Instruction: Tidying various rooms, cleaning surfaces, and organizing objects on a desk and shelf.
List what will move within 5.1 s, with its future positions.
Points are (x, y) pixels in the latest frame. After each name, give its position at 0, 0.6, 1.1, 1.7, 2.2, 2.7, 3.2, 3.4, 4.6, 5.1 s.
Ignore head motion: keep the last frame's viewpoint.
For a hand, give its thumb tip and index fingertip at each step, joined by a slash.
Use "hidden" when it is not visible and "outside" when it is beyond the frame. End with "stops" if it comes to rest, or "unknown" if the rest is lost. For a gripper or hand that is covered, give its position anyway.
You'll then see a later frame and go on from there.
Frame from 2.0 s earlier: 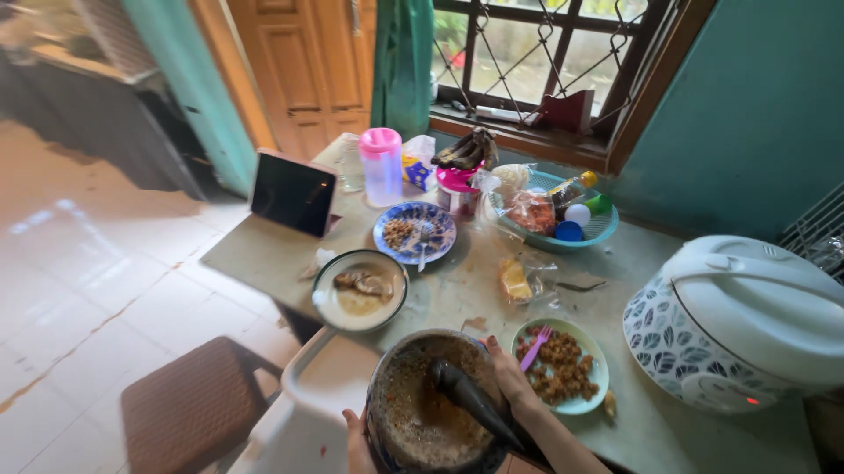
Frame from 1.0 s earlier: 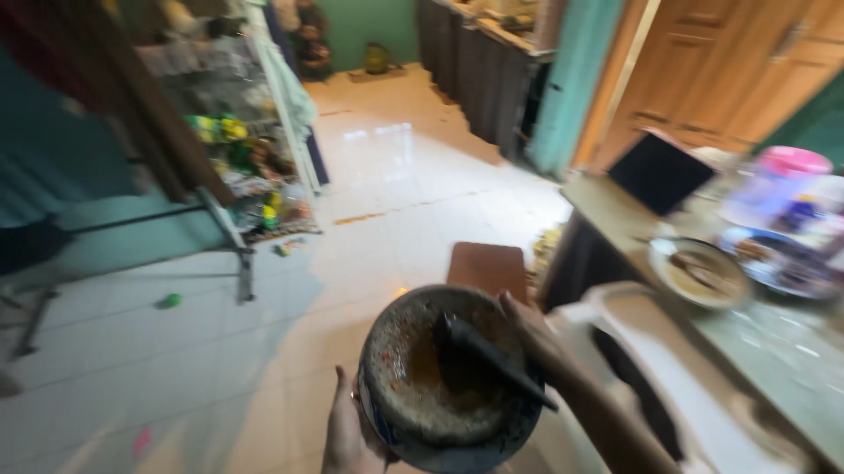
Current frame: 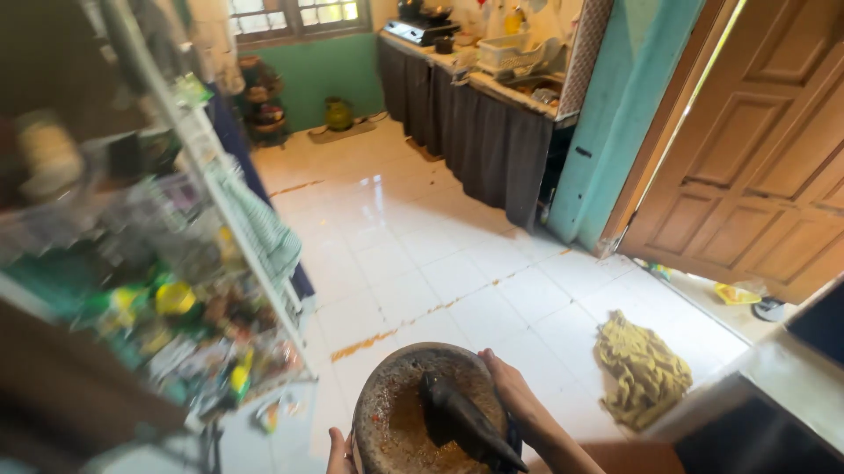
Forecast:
stone mortar with pestle and patterned plate: (430, 415) (429, 221) (457, 157) (491, 95) (534, 84) (544, 93) (550, 99) (549, 99) hidden hidden
left hand: (330, 426)/(368, 418) (378, 209)/(398, 217) (419, 156)/(435, 163) (468, 78)/(479, 90) (515, 71)/(525, 79) (532, 77)/(536, 91) (539, 85)/(541, 97) (537, 86)/(540, 97) (535, 145)/(531, 162) (533, 243)/(528, 259)
right hand: (489, 352)/(477, 361) (471, 191)/(467, 207) (488, 126)/(485, 142) (524, 84)/(520, 97) (563, 73)/(558, 85) (574, 87)/(567, 96) (576, 93)/(571, 102) (573, 92)/(571, 104) (495, 137)/(496, 152) (447, 191)/(451, 208)

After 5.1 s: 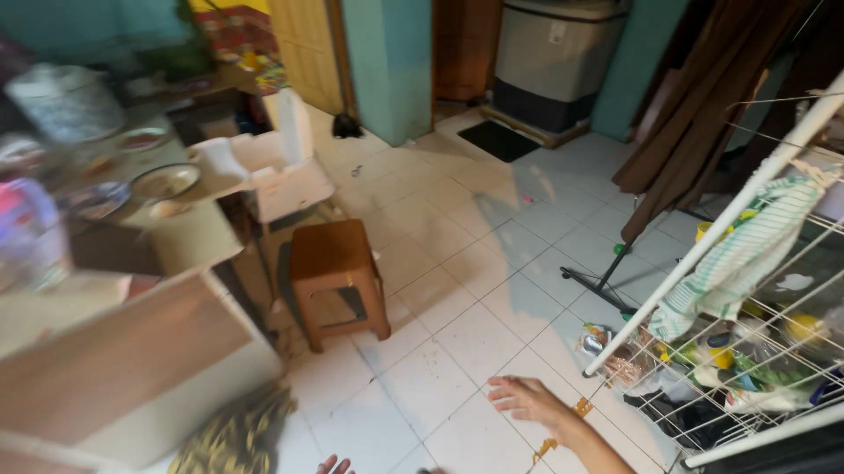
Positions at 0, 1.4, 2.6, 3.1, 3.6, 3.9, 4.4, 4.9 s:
black plastic bag: (347, 126) (347, 126) (347, 126) (347, 126) (347, 126) (341, 128) (306, 76) (288, 73)
left hand: (349, 435)/(359, 425) (371, 138)/(376, 145) (324, 79)/(326, 83) (321, 88)/(324, 92) (335, 130)/(335, 133) (341, 136)/(339, 137) (299, 81)/(298, 83) (294, 89)/(287, 89)
right hand: (505, 378)/(490, 386) (427, 116)/(424, 127) (365, 70)/(364, 76) (352, 83)/(352, 88) (353, 129)/(355, 132) (356, 141)/(359, 145) (320, 84)/(318, 86) (289, 68)/(288, 73)

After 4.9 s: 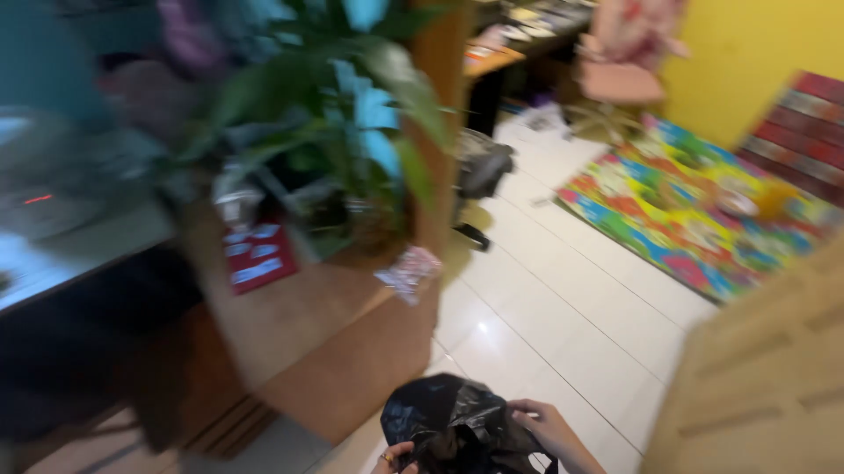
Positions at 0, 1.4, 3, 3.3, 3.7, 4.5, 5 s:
black plastic bag: (455, 428) outside hidden hidden hidden hidden hidden
red and white printed food packet: (410, 273) outside hidden hidden hidden hidden hidden
left hand: (421, 453)/(414, 431) outside unknown
right hand: (514, 413)/(508, 407) outside unknown

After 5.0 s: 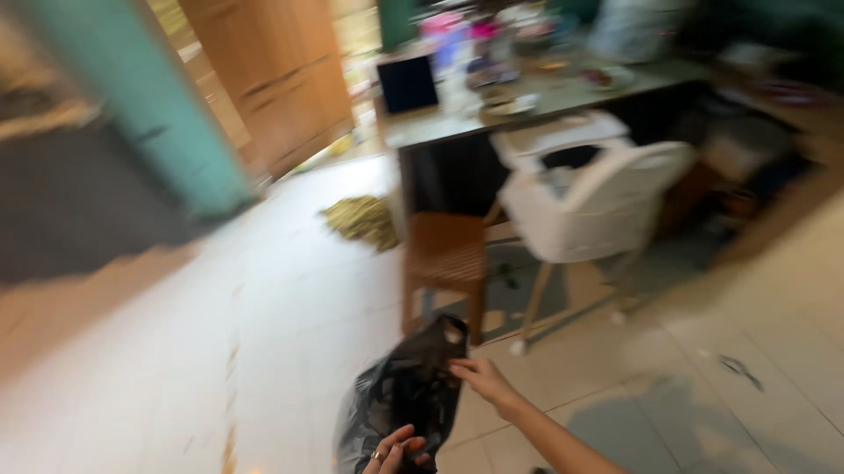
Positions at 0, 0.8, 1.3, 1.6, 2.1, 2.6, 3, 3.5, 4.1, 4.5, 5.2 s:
black plastic bag: (402, 402) (789, 301) outside outside outside outside outside outside hidden hidden hidden
left hand: (396, 441)/(406, 426) (738, 257)/(739, 267) outside outside outside outside outside outside outside outside outside
right hand: (451, 366)/(450, 364) outside outside outside outside outside outside outside outside outside outside

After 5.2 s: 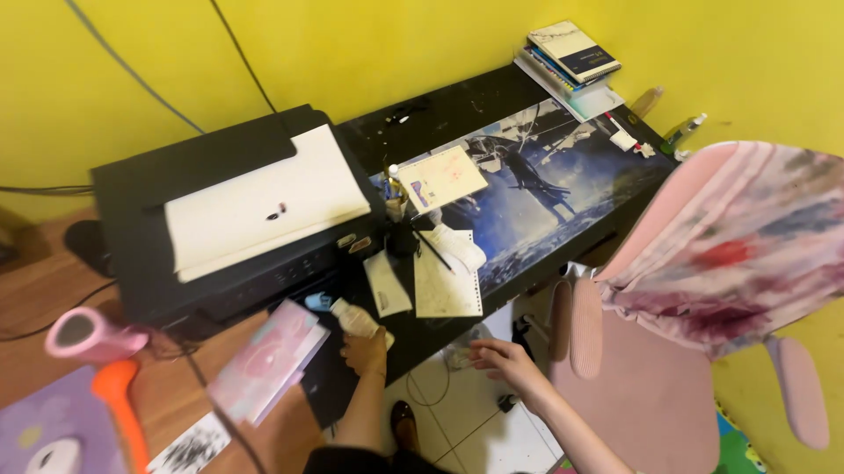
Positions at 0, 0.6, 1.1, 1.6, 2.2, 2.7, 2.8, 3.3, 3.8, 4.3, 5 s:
white lotion bottle: (360, 323) (499, 224) (701, 96) (671, 132) (678, 129) stops
crumpled tissue: (645, 150) (645, 150) (645, 150) (645, 150) (635, 171) (660, 189) (658, 195) (566, 196) (488, 261) (444, 380) outside
crumpled tissue: hidden (686, 151) (686, 151) (686, 151) (686, 151) (684, 152) (678, 162) hidden hidden hidden outside
long paper receipt: (458, 246) (458, 246) (458, 246) (458, 246) (458, 246) (458, 246) (458, 246) (458, 246) (458, 246) (459, 262) (450, 367)
left hand: (386, 328)/(350, 333) (496, 258)/(486, 244) (562, 214)/(547, 183) (565, 223)/(542, 178) (565, 225)/(540, 182) (565, 224)/(539, 181) (567, 223)/(540, 181) (576, 218)/(549, 175) (513, 202)/(497, 204) outside (447, 361)/(445, 348)
right hand: (483, 350)/(472, 346) (502, 218)/(494, 194) (709, 97)/(712, 88) (673, 127)/(687, 121) (637, 168)/(644, 165) (669, 180)/(671, 175) (668, 185)/(671, 181) (586, 176)/(576, 162) (517, 229)/(507, 218) (479, 272)/(473, 257) (480, 370)/(459, 358)

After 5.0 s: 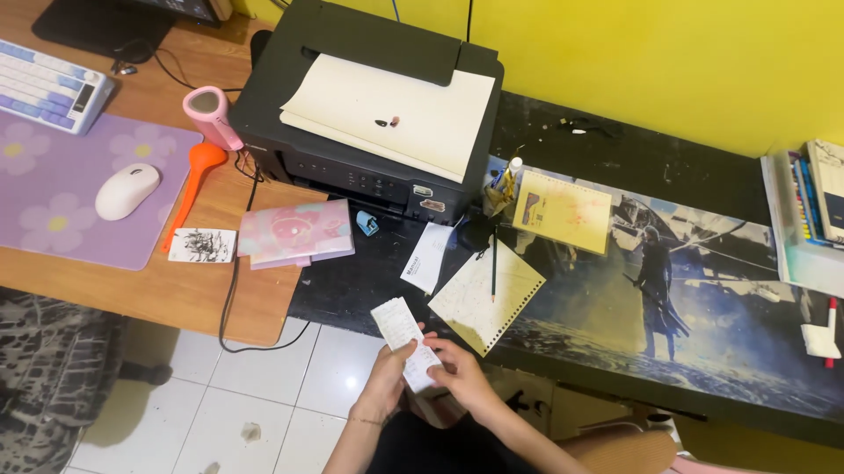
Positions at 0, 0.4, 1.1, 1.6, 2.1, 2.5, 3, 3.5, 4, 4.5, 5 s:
long paper receipt: (407, 344) (400, 347) (395, 134) (427, 106) stops
small cream spiral notebook: (563, 212) (563, 212) (563, 212) (571, 205) (592, 245) (798, 235) outside outside (842, 161) outside outside
loose sketch sheet with punched edge: (487, 296) (487, 296) (487, 296) (498, 289) (491, 295) (497, 287) (529, 293) (620, 241) (577, 250) (692, 260) (636, 259)
dark pencil: (494, 263) (494, 263) (494, 263) (494, 263) (491, 266) (483, 260) (530, 230) (576, 200) (555, 204) (682, 229) hidden
left hand: (410, 338)/(422, 328) (400, 336)/(409, 323) (380, 123)/(338, 121) (458, 318)/(434, 287) (457, 324)/(433, 288) (488, 287)/(455, 261) (506, 271)/(488, 268) (571, 225)/(572, 233) (547, 232)/(542, 230) (668, 232)/(658, 229) (615, 240)/(609, 233)
right hand: (429, 372)/(423, 346) (435, 366)/(431, 361) (550, 310)/(545, 300) (566, 227)/(589, 188) (589, 280)/(603, 268) (749, 293)/(759, 280) (748, 239)/(753, 236) (716, 249)/(706, 245) (770, 222)/(777, 223) (741, 222)/(755, 209) outside/(828, 223)

